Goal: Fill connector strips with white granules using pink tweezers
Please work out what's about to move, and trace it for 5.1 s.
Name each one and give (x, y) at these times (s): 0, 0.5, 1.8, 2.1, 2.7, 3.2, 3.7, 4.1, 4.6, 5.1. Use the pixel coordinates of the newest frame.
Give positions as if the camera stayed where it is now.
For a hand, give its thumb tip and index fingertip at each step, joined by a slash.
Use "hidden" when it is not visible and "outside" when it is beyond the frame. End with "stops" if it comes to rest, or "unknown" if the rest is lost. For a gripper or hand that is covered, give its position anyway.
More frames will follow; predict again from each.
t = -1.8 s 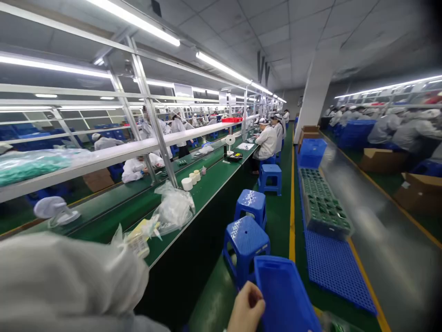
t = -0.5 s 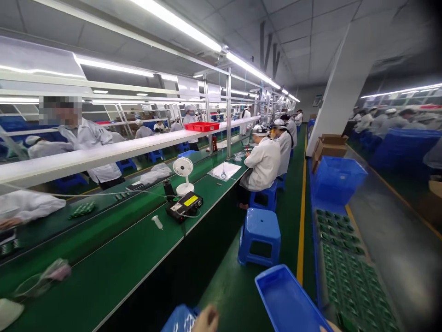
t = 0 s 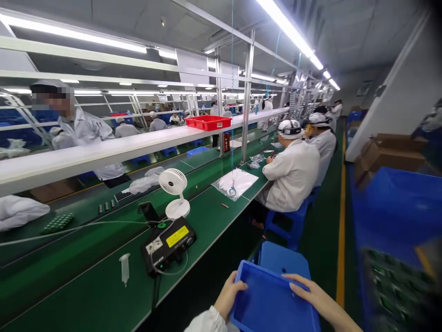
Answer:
blue plastic tray: (273, 301) (219, 210) (208, 183) stops
clear zip bag of white granules: (235, 183) (235, 183) (235, 183) (235, 183) (235, 183) (235, 183) (239, 174) stops
pink tweezers: hidden (233, 183) (233, 183) (235, 183) (252, 172) (251, 169) (250, 164) stops
left hand: (245, 285)/(245, 276) (204, 214)/(201, 216) (211, 187)/(210, 192) (231, 189)/(229, 192) (232, 196)/(232, 199) (234, 190)/(234, 193) (235, 184)/(236, 187) stops
right hand: (288, 276)/(280, 275) (232, 184)/(233, 183) (237, 173)/(237, 178) (233, 182)/(233, 183) (254, 174)/(254, 174) (249, 174)/(249, 172) (234, 179)/(236, 182) stops

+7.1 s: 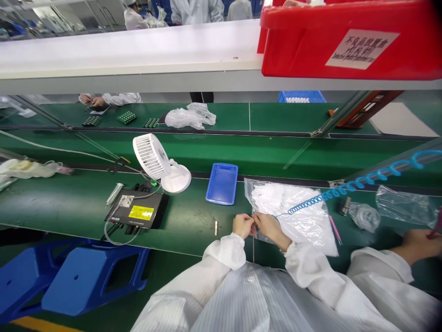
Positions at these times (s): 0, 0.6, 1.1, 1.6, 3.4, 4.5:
clear zip bag of white granules: (290, 216) (288, 214) (290, 214) (287, 214) (282, 211) (279, 193)
right hand: (250, 221)/(254, 221) (263, 218)/(270, 222) (266, 218)/(272, 225) (277, 219)/(277, 228) (312, 203)/(314, 205) (316, 191)/(313, 191)

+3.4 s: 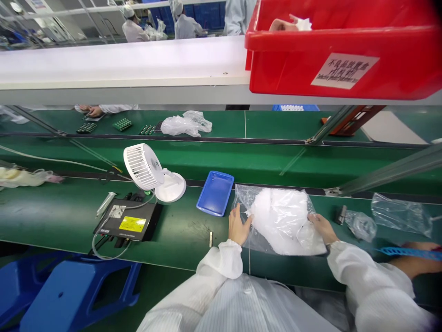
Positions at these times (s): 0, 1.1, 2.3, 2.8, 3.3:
clear zip bag of white granules: (279, 220) (273, 203) (266, 197) (266, 199) (259, 203)
left hand: (249, 216)/(237, 204) (222, 198)/(225, 187) (214, 191)/(216, 191) (216, 190)/(217, 190) (221, 197)/(223, 190)
right hand: (309, 212)/(311, 213) (312, 201)/(309, 200) (301, 187)/(302, 187) (304, 192)/(305, 191) unknown

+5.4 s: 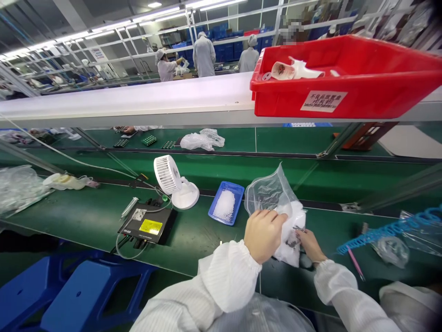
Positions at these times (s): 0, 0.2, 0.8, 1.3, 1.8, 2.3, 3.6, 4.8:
clear zip bag of white granules: (280, 214) (280, 220) (265, 230) (272, 246) (282, 246) (284, 237) (284, 226) (279, 232)
left hand: (278, 221)/(286, 218) (268, 217)/(274, 213) (259, 237)/(269, 234) (256, 196)/(254, 198) (258, 203)/(256, 206) (248, 218)/(250, 220) (247, 229)/(246, 229) (240, 222)/(244, 226)

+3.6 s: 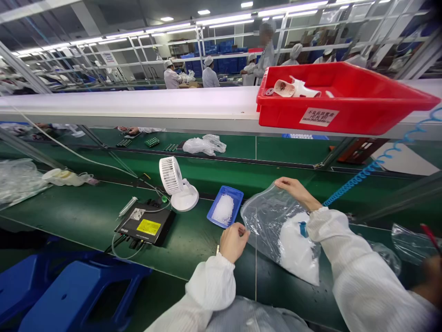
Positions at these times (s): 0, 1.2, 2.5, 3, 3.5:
blue plastic tray: (225, 207) (225, 207) (225, 207) (225, 207) (229, 196)
clear zip bag of white granules: (282, 232) (276, 236) (255, 226) (265, 247) (275, 244)
left hand: (246, 233)/(245, 233) (240, 226)/(243, 230) (239, 259)/(243, 256) (245, 275)/(247, 274) (250, 259)/(250, 265)
right hand: (275, 182)/(275, 185) (245, 221)/(248, 221) unknown

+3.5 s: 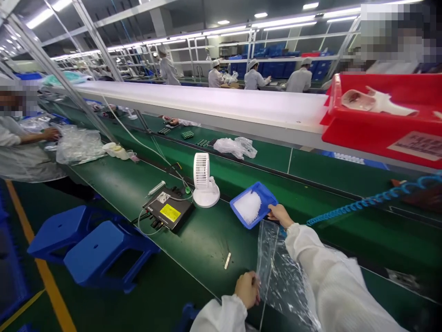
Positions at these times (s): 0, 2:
blue plastic tray: (253, 205) (287, 244)
left hand: (262, 279)/(260, 285) (275, 263)/(272, 260)
right hand: (265, 202)/(265, 203) (268, 262)/(264, 258)

